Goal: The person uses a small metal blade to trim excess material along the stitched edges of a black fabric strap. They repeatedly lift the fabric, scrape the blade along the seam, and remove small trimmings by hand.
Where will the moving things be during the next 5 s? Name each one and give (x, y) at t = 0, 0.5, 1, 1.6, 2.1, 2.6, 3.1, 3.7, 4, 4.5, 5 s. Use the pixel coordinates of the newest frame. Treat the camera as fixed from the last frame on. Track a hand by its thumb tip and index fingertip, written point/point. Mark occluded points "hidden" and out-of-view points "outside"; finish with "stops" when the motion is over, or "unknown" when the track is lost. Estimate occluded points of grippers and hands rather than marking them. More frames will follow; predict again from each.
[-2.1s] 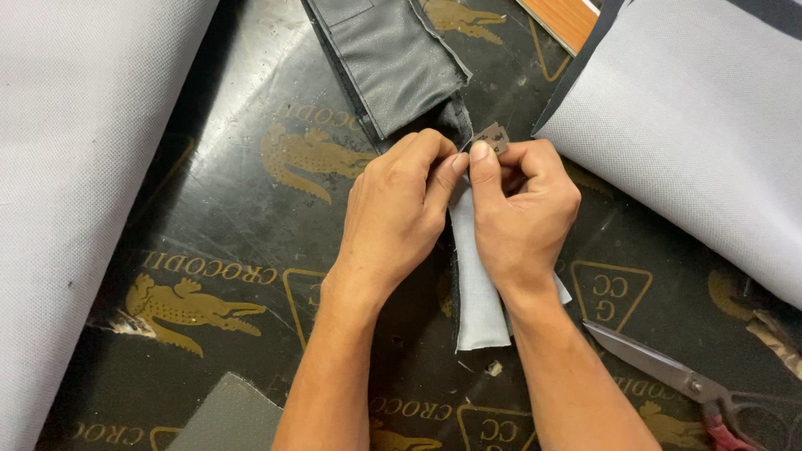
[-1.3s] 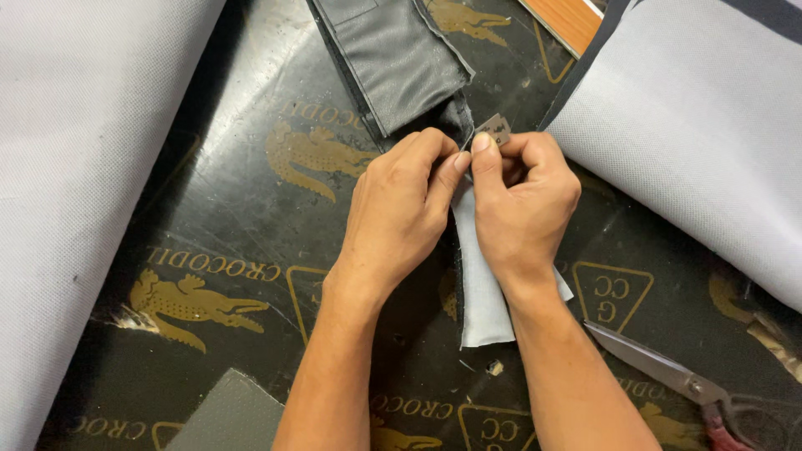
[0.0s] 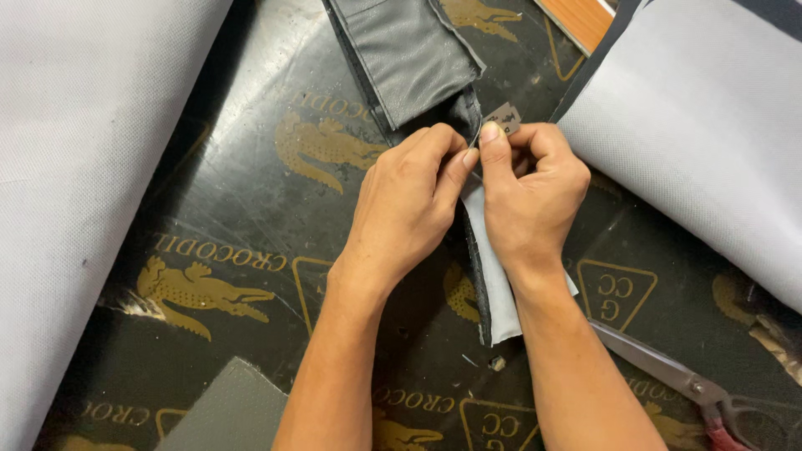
black leather strap: (420, 78) (422, 78) (460, 123) (375, 251) (331, 185) (348, 201) (355, 207) stops
metal razor blade: (499, 123) (506, 117) (543, 238) (501, 273) (460, 182) (500, 279) (497, 241) (472, 225) (461, 234) (447, 247) (448, 241)
left hand: (473, 153)/(456, 158) (474, 158)/(457, 163) (498, 186)/(469, 179) (449, 295)/(429, 302) (414, 231)/(397, 238) (421, 241)/(411, 240) (451, 270)/(433, 231) (434, 262)/(432, 228) (424, 266)/(417, 229) stops
right hand: (489, 123)/(495, 142) (502, 122)/(503, 139) (534, 243)/(526, 224) (500, 281)/(492, 276) (465, 194)/(459, 206) (498, 277)/(482, 271) (498, 244)/(485, 247) (468, 232)/(470, 236) (460, 236)/(468, 248) (445, 249)/(454, 251) (441, 247)/(452, 251)

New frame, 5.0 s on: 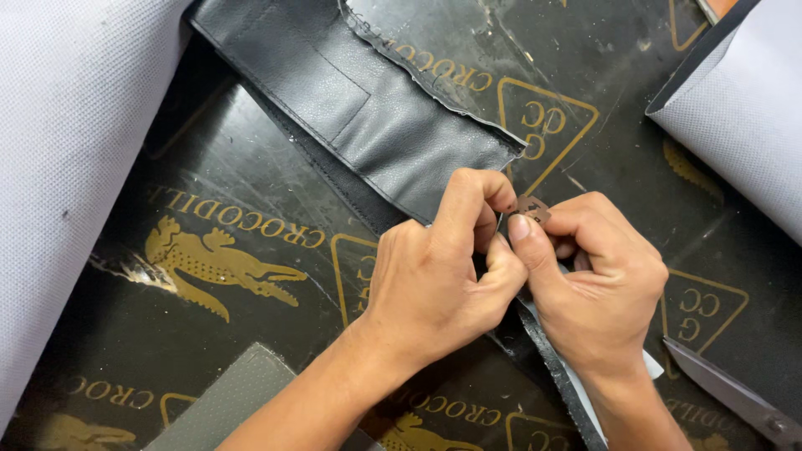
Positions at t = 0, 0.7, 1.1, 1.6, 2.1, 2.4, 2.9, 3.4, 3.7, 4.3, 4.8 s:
metal razor blade: (528, 212) (526, 209) (525, 206) (522, 210) (542, 215) (583, 213) (531, 224) (516, 221) (517, 216) (517, 213) (550, 221)
left hand: (505, 236)/(495, 197) (497, 236)/(491, 199) (497, 238)/(490, 200) (493, 241)/(486, 202) (490, 244)/(485, 201) (502, 237)/(499, 196) (490, 240)/(489, 200) (497, 238)/(484, 204) (500, 238)/(475, 215) (493, 238)/(472, 213) (484, 227)/(472, 205)
right hand: (518, 218)/(531, 225) (521, 217)/(532, 225) (520, 215)/(531, 226) (517, 218)/(529, 225) (535, 216)/(545, 228) (574, 219)/(572, 215) (529, 227)/(538, 224) (514, 230)/(524, 230) (513, 225)/(523, 229) (515, 223)/(525, 229) (544, 229)/(550, 227)

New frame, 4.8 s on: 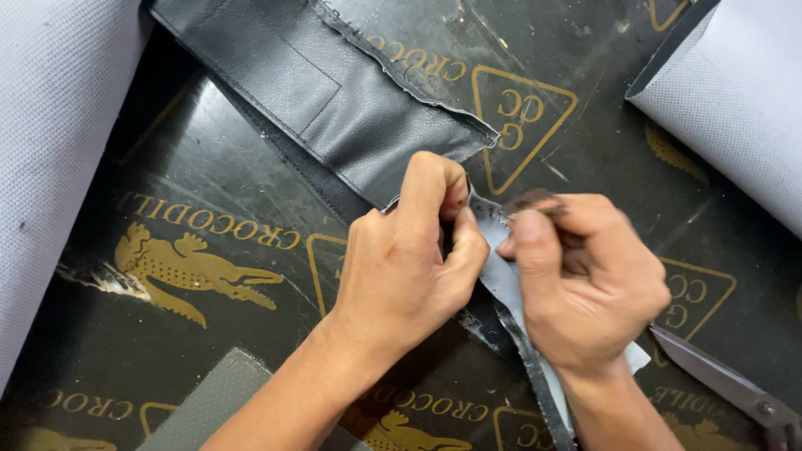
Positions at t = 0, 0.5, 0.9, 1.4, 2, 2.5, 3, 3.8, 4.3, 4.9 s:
black leather strap: (382, 148) (381, 147) (379, 145) (379, 144) (378, 144) (379, 144) (377, 146) (396, 153) (400, 162) (383, 157)
metal razor blade: (531, 204) (491, 211) (488, 199) (493, 191) (484, 194) (486, 191) (494, 189) (508, 190) (506, 191) (486, 198)
left hand: (466, 212)/(451, 191) (464, 216)/(446, 194) (463, 216)/(443, 198) (462, 218)/(441, 199) (465, 217)/(442, 200) (463, 218)/(441, 199) (460, 220)/(440, 200) (465, 224)/(468, 193) (467, 230)/(471, 209) (468, 221)/(449, 203)
right hand: (525, 212)/(532, 210) (488, 215)/(500, 215) (486, 207)/(494, 209) (488, 201)/(500, 207) (482, 206)/(492, 210) (482, 203)/(496, 210) (495, 200)/(503, 208) (514, 203)/(504, 205) (509, 210)/(499, 202) (488, 213)/(494, 215)

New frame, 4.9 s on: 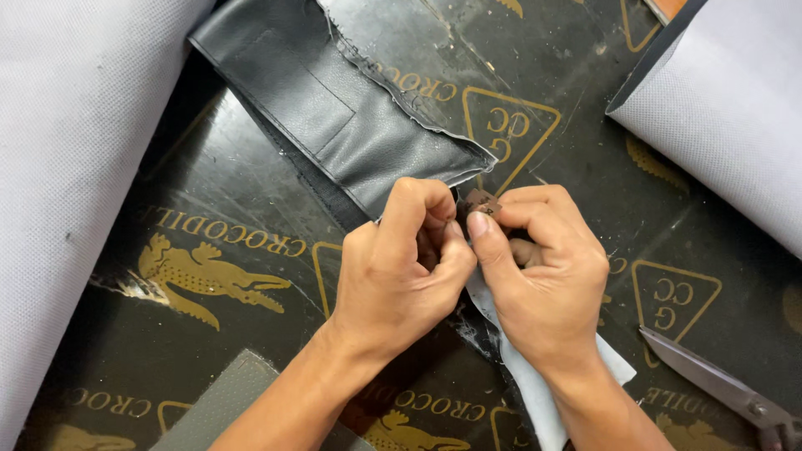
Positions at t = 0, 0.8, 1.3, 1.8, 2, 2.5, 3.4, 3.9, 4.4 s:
black leather strap: (382, 169) (394, 163) (389, 167) (388, 166) (385, 164) (363, 147) (397, 229) (345, 140) (378, 202)
metal razor blade: (479, 205) (490, 192) (485, 194) (483, 193) (485, 191) (524, 185) (501, 262) (494, 264) (510, 261)
left hand: (462, 226)/(442, 210) (463, 220)/(452, 197) (465, 221)/(446, 203) (464, 221)/(445, 205) (463, 224)/(446, 205) (418, 197)/(430, 154) (392, 130)/(338, 91) unknown
right hand: (481, 219)/(487, 221) (485, 208)/(489, 209) (484, 211)/(490, 213) (480, 209)/(484, 214) (483, 207)/(487, 216) (526, 196)/(515, 193) (498, 279)/(496, 274) (498, 275)/(494, 270) (511, 276)/(504, 265)

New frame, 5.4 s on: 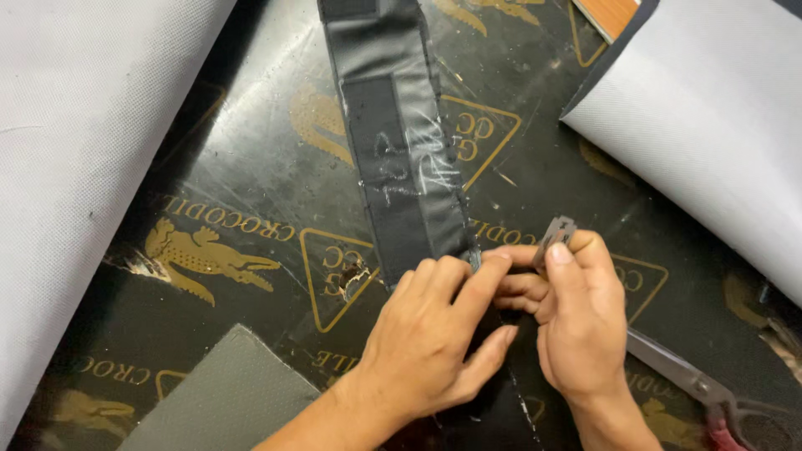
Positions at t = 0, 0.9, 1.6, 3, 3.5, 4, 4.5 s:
black leather strap: (403, 182) (390, 165) (386, 171) (328, 182) (321, 175) (375, 190) (375, 194)
metal razor blade: (554, 242) (495, 247) (504, 231) (455, 263) (444, 260) (481, 280) hidden
left hand: (508, 333)/(501, 248) (433, 275)/(444, 263) (573, 430)/(554, 426) (361, 342)/(347, 313) (355, 315)/(339, 291) (409, 334)/(402, 296) (408, 336)/(402, 298)
right hand: (559, 250)/(541, 249) (497, 257)/(496, 241) (513, 241)/(496, 236) (440, 275)/(439, 256) (437, 269)/(448, 255) (443, 276)/(450, 263) (435, 282)/(420, 254)

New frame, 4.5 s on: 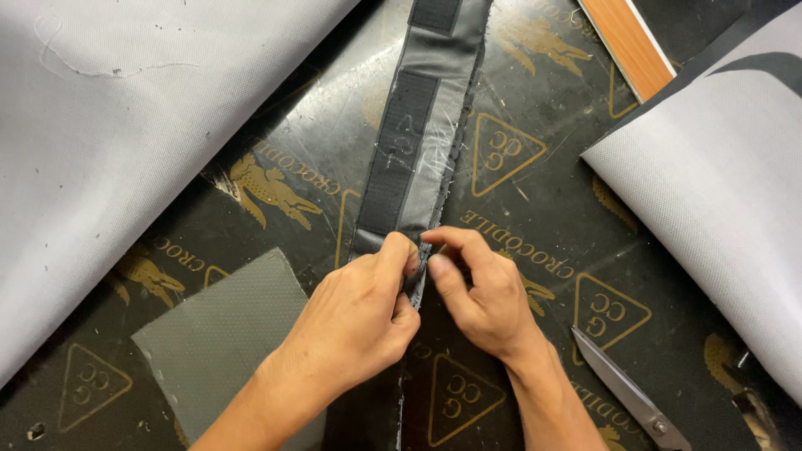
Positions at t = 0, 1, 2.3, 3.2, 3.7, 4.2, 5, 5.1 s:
black leather strap: (407, 175) (408, 190) (406, 193) (397, 203) (397, 201) (426, 190) (461, 173) (466, 174)
left hand: (401, 295)/(405, 261) (474, 380)/(429, 307) (441, 337)/(395, 271) (417, 371)/(406, 316) (385, 307)/(389, 273) (406, 253)/(390, 256) (434, 243)/(433, 232) (436, 227)/(425, 221)
right hand: (437, 262)/(431, 235) (424, 273)/(424, 260) (417, 273)/(417, 259) (403, 284)/(402, 274) (402, 283)/(408, 270) (409, 274)/(429, 268) (436, 264)/(448, 268) (438, 261)/(451, 266)

